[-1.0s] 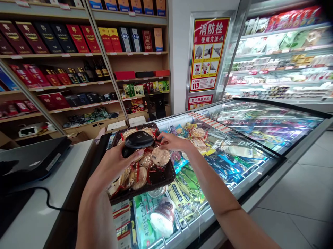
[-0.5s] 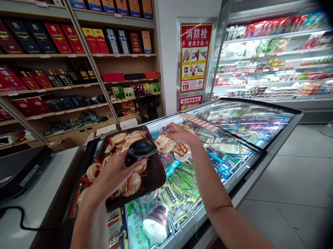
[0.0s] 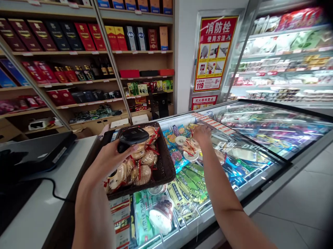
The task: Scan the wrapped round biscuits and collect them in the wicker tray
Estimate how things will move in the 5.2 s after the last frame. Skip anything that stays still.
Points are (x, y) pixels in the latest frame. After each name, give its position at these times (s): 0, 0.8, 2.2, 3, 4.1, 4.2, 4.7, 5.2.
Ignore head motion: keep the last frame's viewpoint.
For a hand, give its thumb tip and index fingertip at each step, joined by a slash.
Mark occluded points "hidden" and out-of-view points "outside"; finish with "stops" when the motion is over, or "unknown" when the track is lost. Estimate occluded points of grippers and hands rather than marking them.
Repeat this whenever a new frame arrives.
black handheld barcode scanner: (133, 137) (136, 138) hidden (144, 139) (133, 136) (132, 136) (133, 139) (133, 139)
wrapped round biscuit: (196, 149) (230, 165) stops
wrapped round biscuit: (142, 174) (151, 160) (147, 158) (167, 137) (190, 144) (188, 146) (188, 146) hidden
right hand: (189, 131)/(189, 129) (154, 165)/(153, 152) (150, 139)/(147, 141) (172, 128)/(171, 127) (198, 131)/(197, 130) (190, 129)/(190, 127) (156, 143)/(159, 133) (159, 135)/(161, 138)

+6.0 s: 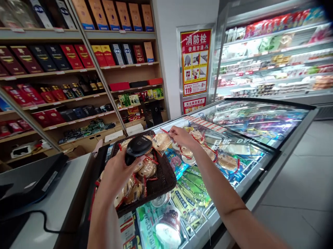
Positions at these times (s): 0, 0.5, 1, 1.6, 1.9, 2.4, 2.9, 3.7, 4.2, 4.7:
black handheld barcode scanner: (138, 147) (142, 147) (126, 148) (126, 149) (129, 150) (144, 152) (125, 149) (124, 152) (125, 150) (132, 150)
wrapped round biscuit: (162, 141) (166, 138) (165, 144) (164, 152) hidden hidden hidden hidden hidden hidden
wrapped round biscuit: hidden hidden hidden (137, 170) (151, 153) (162, 140) (186, 143) hidden hidden hidden
wrapped round biscuit: hidden hidden (121, 196) (121, 196) (121, 196) (121, 196) (121, 196) (121, 196) (126, 195) (154, 152)
left hand: (143, 156)/(135, 157) (146, 157)/(138, 157) (133, 154)/(125, 157) (132, 156)/(126, 158) (136, 158)/(131, 157) (149, 162)/(143, 161) (131, 159)/(125, 165) (129, 160)/(127, 162) (130, 159)/(128, 159) (136, 160)/(134, 161)

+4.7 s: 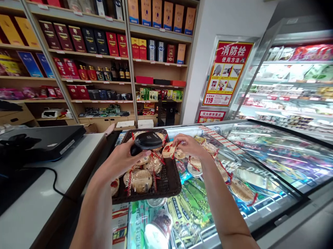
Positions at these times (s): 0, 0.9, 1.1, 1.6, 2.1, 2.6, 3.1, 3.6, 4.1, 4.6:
black handheld barcode scanner: (147, 141) (156, 149) (158, 148) (157, 145) (152, 141) (146, 140) stops
wrapped round biscuit: (170, 150) (183, 140) (183, 138) (183, 142) (189, 150) (187, 151) stops
wrapped round biscuit: hidden hidden hidden hidden hidden hidden hidden (154, 166) (148, 162) (157, 151)
left hand: (150, 153)/(146, 152) (159, 159)/(156, 152) (159, 158)/(156, 150) (160, 156)/(155, 156) (154, 153)/(148, 153) (149, 150)/(144, 152) (149, 151)/(146, 150) (151, 152)/(145, 153) (150, 154)/(145, 153) (152, 152)/(146, 151)
right hand: (179, 147)/(173, 148) (191, 136)/(194, 137) (191, 134)/(195, 135) (190, 137)/(193, 137) (194, 141)/(196, 142) (147, 161)/(146, 159) (146, 159)/(148, 158) (151, 155)/(152, 156) (150, 171)/(147, 158) (161, 142)/(160, 143)

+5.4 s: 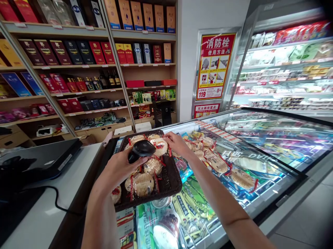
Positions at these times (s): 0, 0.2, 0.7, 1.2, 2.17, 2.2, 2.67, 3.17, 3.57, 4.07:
black handheld barcode scanner: (143, 149) (141, 148) (137, 142) (139, 145) (135, 144) (134, 145) (135, 144) (137, 146) (139, 151) (142, 149)
wrapped round biscuit: (159, 147) (159, 147) (155, 141) (153, 136) (175, 150) (175, 151) (170, 146) hidden hidden hidden
wrapped round biscuit: (153, 166) (153, 166) (153, 166) (153, 166) (153, 166) (153, 166) (150, 167) (156, 152) (160, 148) (161, 149)
left hand: (147, 158)/(140, 157) (146, 156)/(138, 156) (142, 152)/(134, 154) (144, 154)/(137, 154) (140, 153)/(133, 155) (140, 153)/(133, 155) (140, 153)/(135, 154) (142, 154)/(137, 152) (144, 159)/(138, 157) (146, 159)/(140, 156)
right hand: (164, 138)/(163, 138) (164, 140)/(163, 140) (160, 138)/(158, 139) (162, 142)/(160, 147) (177, 143)/(177, 145) (174, 144)/(175, 145) (151, 168)/(157, 161) (158, 145)/(162, 142) (162, 140)/(165, 137) (161, 141)/(166, 141)

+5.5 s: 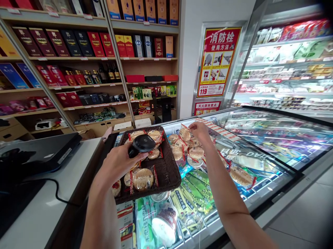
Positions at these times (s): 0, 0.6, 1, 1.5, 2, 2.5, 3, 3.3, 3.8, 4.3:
black handheld barcode scanner: (143, 144) (144, 141) (145, 141) (137, 139) (138, 156) (153, 142) (160, 141) (159, 141) (131, 141) (131, 141)
wrapped round biscuit: (185, 133) (165, 133) (170, 132) (206, 136) hidden hidden hidden hidden hidden hidden
wrapped round biscuit: (143, 179) (143, 179) (143, 179) (143, 179) (142, 181) (174, 135) (177, 125) (179, 124) (187, 142) hidden
left hand: (147, 153)/(139, 153) (148, 149)/(139, 149) (149, 149)/(141, 148) (142, 148)/(133, 148) (143, 164)/(135, 161) (157, 150)/(150, 145) (164, 150)/(156, 151) (163, 150)/(154, 151) (136, 148)/(127, 151) (137, 149)/(129, 150)
right hand: (191, 130)/(188, 129) (176, 130)/(178, 128) (180, 128)/(183, 126) (204, 133)/(203, 133) (144, 186)/(146, 172) (177, 133)/(179, 134) (180, 130)/(180, 127) (184, 129)/(184, 127) (189, 136)/(190, 133) (135, 190)/(133, 183)

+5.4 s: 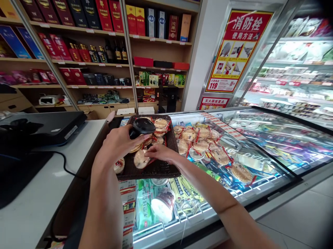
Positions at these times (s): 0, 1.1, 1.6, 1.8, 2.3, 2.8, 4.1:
black handheld barcode scanner: hidden (168, 133) (155, 129) (132, 124) (143, 129) (146, 130) (147, 138)
wrapped round biscuit: (142, 158) (186, 123) (207, 127) (201, 127) hidden hidden hidden
wrapped round biscuit: (161, 124) (161, 124) (161, 124) (161, 124) (160, 125) hidden (198, 161)
right hand: (144, 155)/(145, 157) (192, 119)/(191, 118) (216, 127)/(214, 126) (206, 126)/(205, 126) (164, 132)/(163, 126) unknown

